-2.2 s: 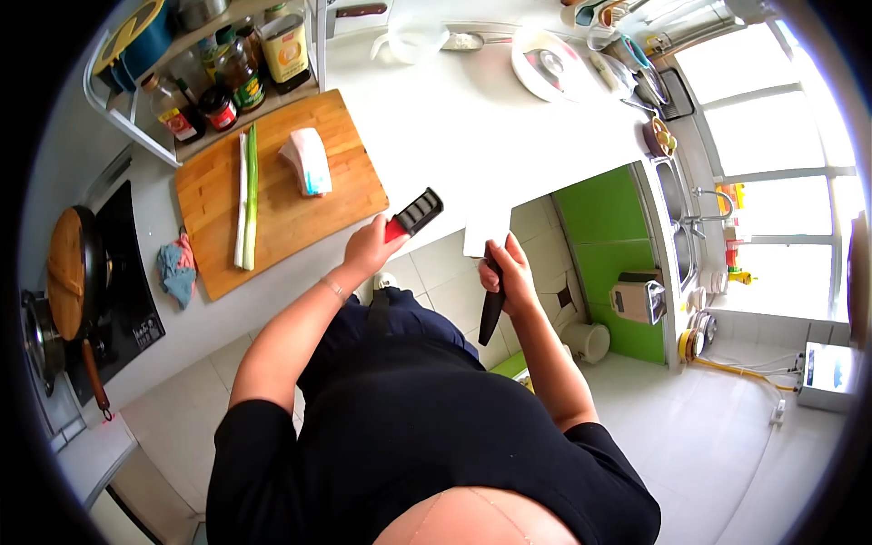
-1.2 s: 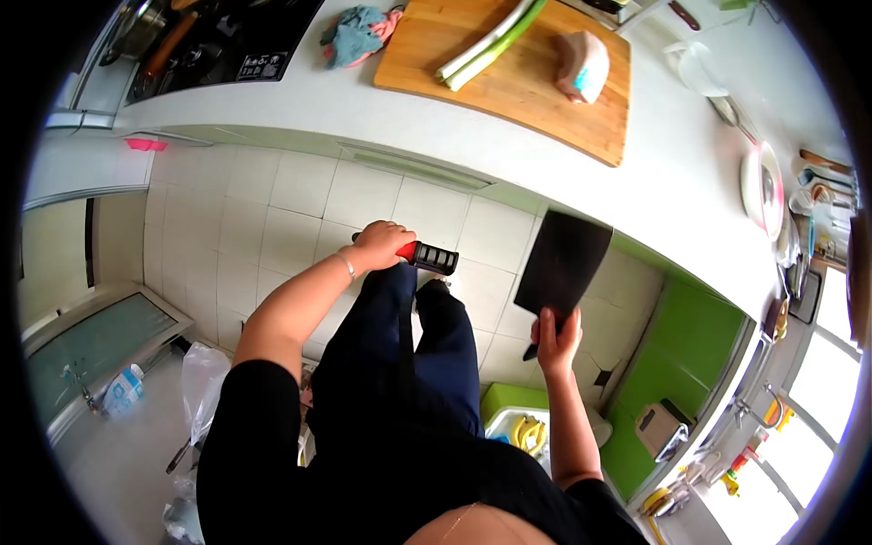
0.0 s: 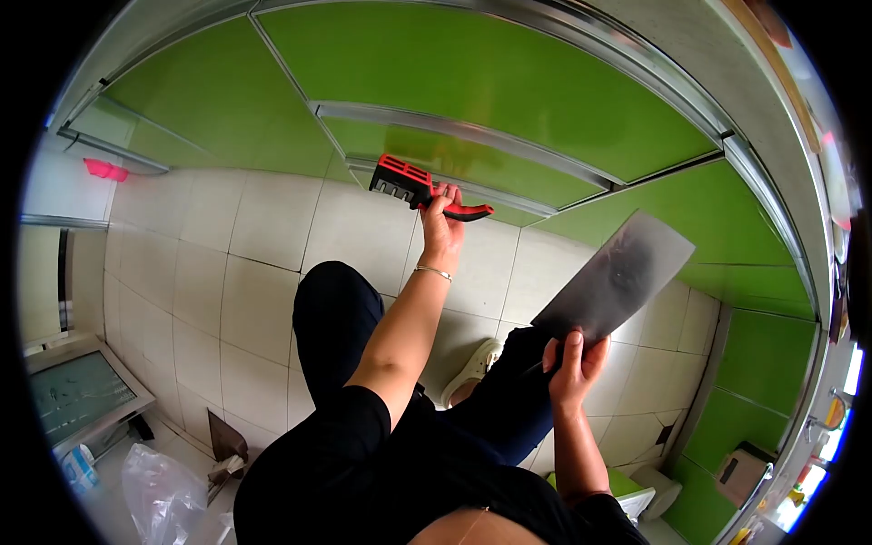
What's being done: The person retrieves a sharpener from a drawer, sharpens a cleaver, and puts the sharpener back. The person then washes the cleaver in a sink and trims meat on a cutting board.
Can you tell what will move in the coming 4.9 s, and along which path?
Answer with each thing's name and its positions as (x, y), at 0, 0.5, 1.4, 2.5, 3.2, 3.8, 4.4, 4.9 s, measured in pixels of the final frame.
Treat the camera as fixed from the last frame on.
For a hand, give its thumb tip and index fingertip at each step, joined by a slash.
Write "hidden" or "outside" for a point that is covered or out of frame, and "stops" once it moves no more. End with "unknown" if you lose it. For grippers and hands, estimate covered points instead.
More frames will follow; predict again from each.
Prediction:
red and black knife sharpener: (422, 191) (371, 262) (335, 239) (343, 231) (372, 213) stops
steel cleaver with black handle: (609, 286) (547, 264) (469, 277) (430, 198) (439, 275) (466, 266) (548, 294) outside
green-fronted drawer: (447, 199) (442, 249) (416, 290) stops
left hand: (448, 197)/(438, 182) (386, 275)/(382, 274) (339, 253)/(335, 250) (344, 231)/(346, 232) (377, 234)/(366, 218) (376, 237)/(371, 220) (376, 235)/(373, 213) (375, 236)/(373, 225)
right hand: (572, 334)/(580, 326) (530, 308)/(532, 298) (480, 307)/(478, 308) (426, 192)/(408, 193) (451, 289)/(447, 289) (496, 277)/(483, 261) (652, 347)/(654, 341) unknown

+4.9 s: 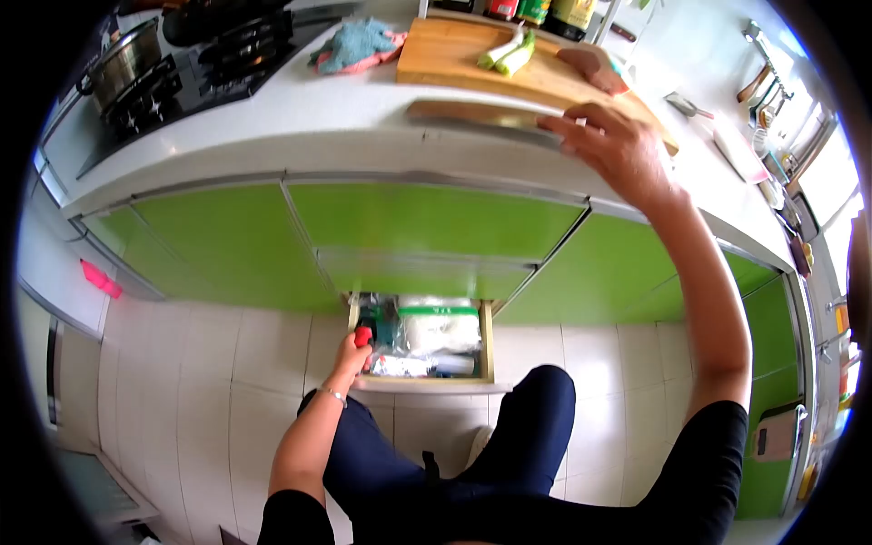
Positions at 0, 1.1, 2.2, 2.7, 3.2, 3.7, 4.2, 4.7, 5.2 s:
red and black knife sharpener: (364, 334) (373, 331) (378, 317) (369, 331) (373, 329) (459, 371) (432, 369) (405, 349) (395, 348)
steel cleaver with black handle: (493, 117) (671, 197) stops
left hand: (370, 347)/(367, 340) (391, 377)/(375, 367) (404, 372)/(393, 357) (404, 369)/(396, 351) (406, 371)/(399, 359) (393, 350)/(395, 349) (403, 339)/(402, 336) (403, 338)/(401, 334) (390, 360)/(389, 347)
right hand: (573, 142)/(545, 122) (372, 329)/(382, 334) (381, 304)/(385, 313) (368, 318)/(366, 324) (382, 321)/(381, 326) (480, 390)/(476, 365) (447, 388)/(447, 365) (409, 359)/(406, 340) (410, 359)/(414, 353)

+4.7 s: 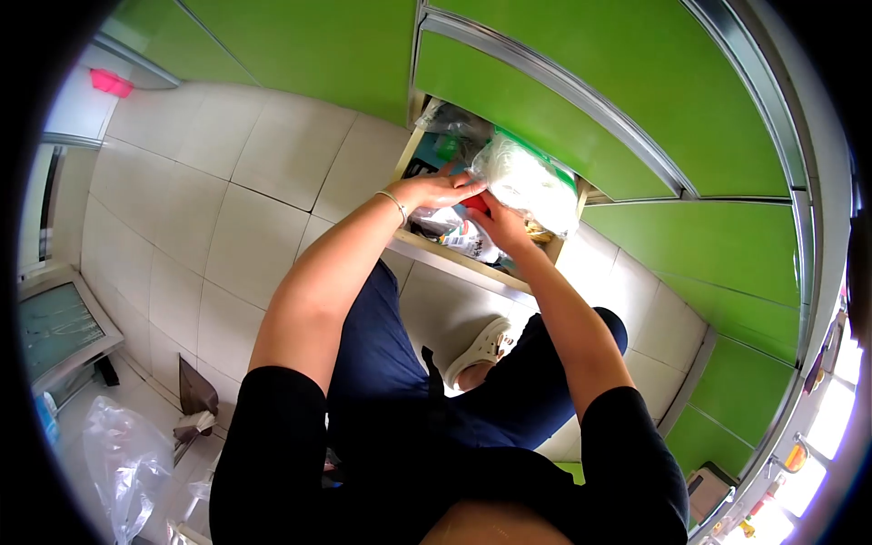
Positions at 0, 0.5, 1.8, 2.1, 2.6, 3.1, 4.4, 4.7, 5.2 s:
steel cleaver with black handle: (847, 272) (847, 272) (847, 272) (847, 272) (802, 87) hidden (804, 428) (795, 422) (790, 422)
green-fronted drawer: (461, 268) (461, 268) (520, 186) (512, 148) (695, 138) hidden hidden hidden hidden
left hand: (481, 187)/(472, 178) (449, 208)/(452, 189) (472, 206)/(476, 199) (495, 174)/(507, 147) (716, 294)/(735, 277) unknown
right hand: (472, 215)/(477, 190) (471, 216)/(477, 209) (545, 223)/(536, 203) (677, 242)/(683, 226) unknown

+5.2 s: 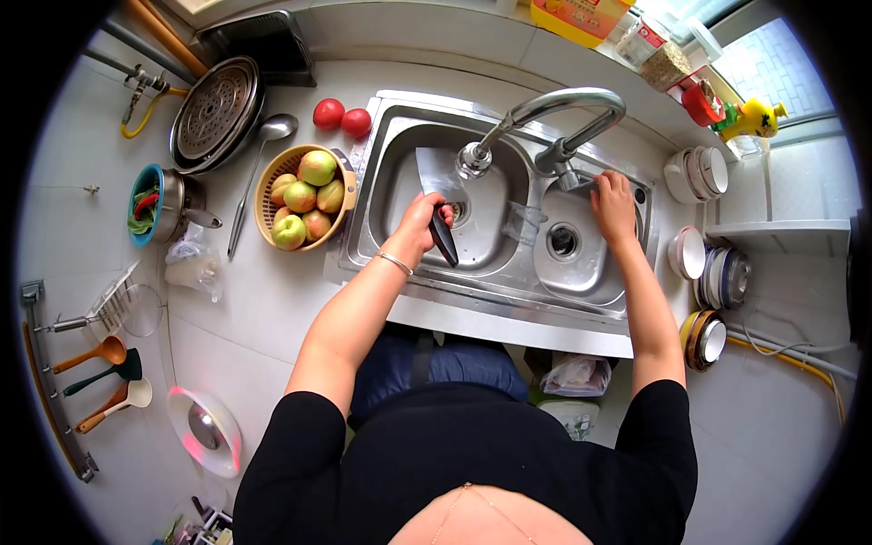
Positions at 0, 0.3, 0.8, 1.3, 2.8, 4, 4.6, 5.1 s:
steel cleaver with black handle: (439, 183) (440, 176) (441, 176) (435, 176) (475, 199) (435, 186) (412, 217) (432, 202)
gray mesh dishcloth: (523, 223) (523, 223) (519, 222) (458, 189) (437, 199) (426, 199) (442, 188) (465, 208)
left hand: (445, 197)/(438, 195) (445, 192)/(439, 187) (447, 189)/(440, 186) (439, 199)/(434, 191) (431, 228)/(440, 219) (429, 218)/(433, 211) (409, 234)/(409, 231) (431, 215)/(430, 213)
right hand: (595, 192)/(598, 179) (595, 192)/(597, 178) (531, 221)/(537, 211) (451, 184)/(454, 176) (431, 191)/(433, 186) (431, 203)/(424, 185) (444, 177)/(449, 174) (473, 192)/(469, 192)

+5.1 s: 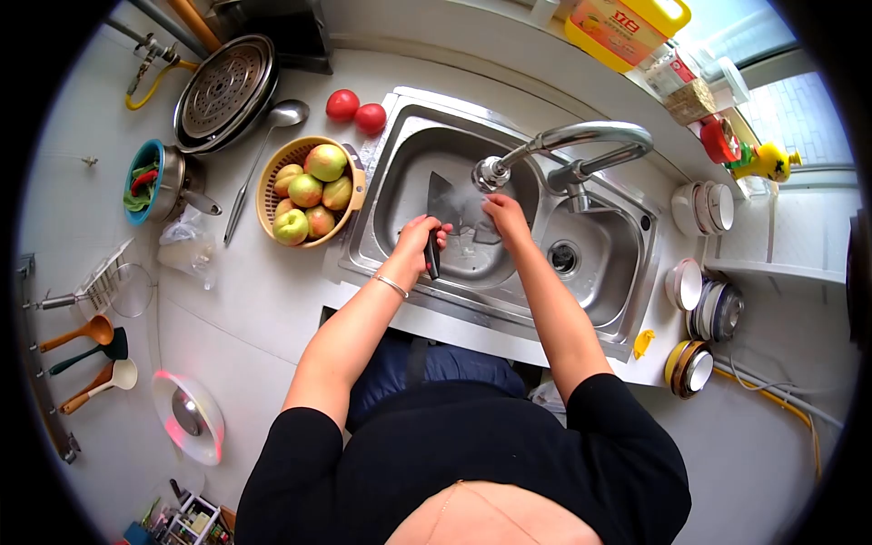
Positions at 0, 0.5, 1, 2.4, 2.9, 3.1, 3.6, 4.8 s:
steel cleaver with black handle: (440, 208) (454, 194) (441, 217) (458, 245) (426, 253) (327, 374) outside (243, 543)
gray mesh dishcloth: (474, 221) (529, 246) (529, 246) hidden hidden hidden hidden hidden
left hand: (439, 223)/(438, 221) (454, 202)/(455, 204) (459, 244)/(452, 225) (370, 343)/(365, 331) (320, 443)/(311, 435) (327, 510)/(319, 506) outside outside
right hand: (483, 203)/(479, 203) (611, 207)/(618, 203) (473, 221)/(477, 215) (473, 253)/(479, 255) (463, 276)/(448, 253) (378, 380)/(351, 374) (273, 544)/(267, 538) outside

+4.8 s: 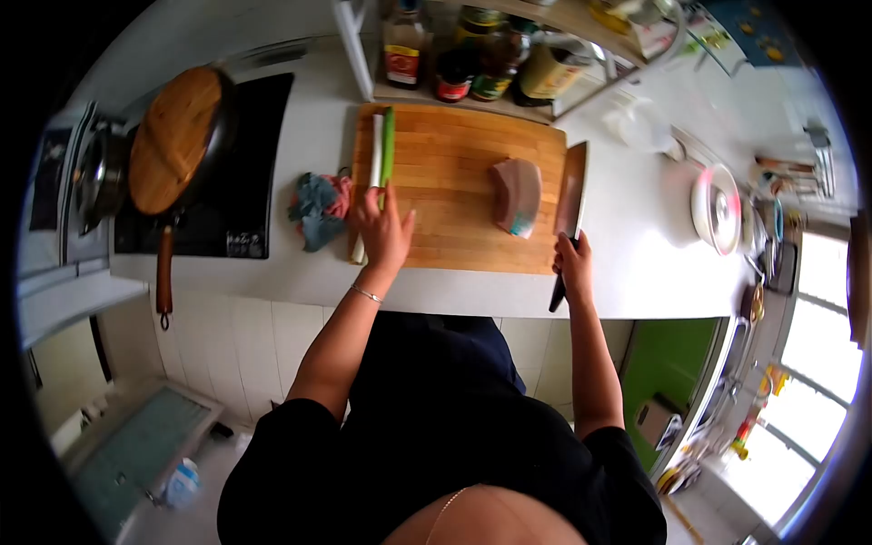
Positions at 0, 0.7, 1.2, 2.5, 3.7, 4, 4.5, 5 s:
steel cleaver with black handle: (570, 202) (536, 228) (579, 206) (514, 227) (508, 224) stops
chunk of raw pork: (516, 196) (477, 204) (509, 197) (484, 207) stops
left hand: (411, 211)/(393, 181) (473, 227)/(458, 200) (509, 177)/(502, 162) (498, 247)/(491, 246) (499, 247)/(494, 247) (500, 247)/(494, 246) (499, 248)/(494, 248) (493, 240)/(488, 242)
right hand: (561, 233)/(562, 236) (546, 266)/(544, 251) (578, 248)/(573, 239) (540, 270)/(536, 259) (523, 273)/(524, 261) stops

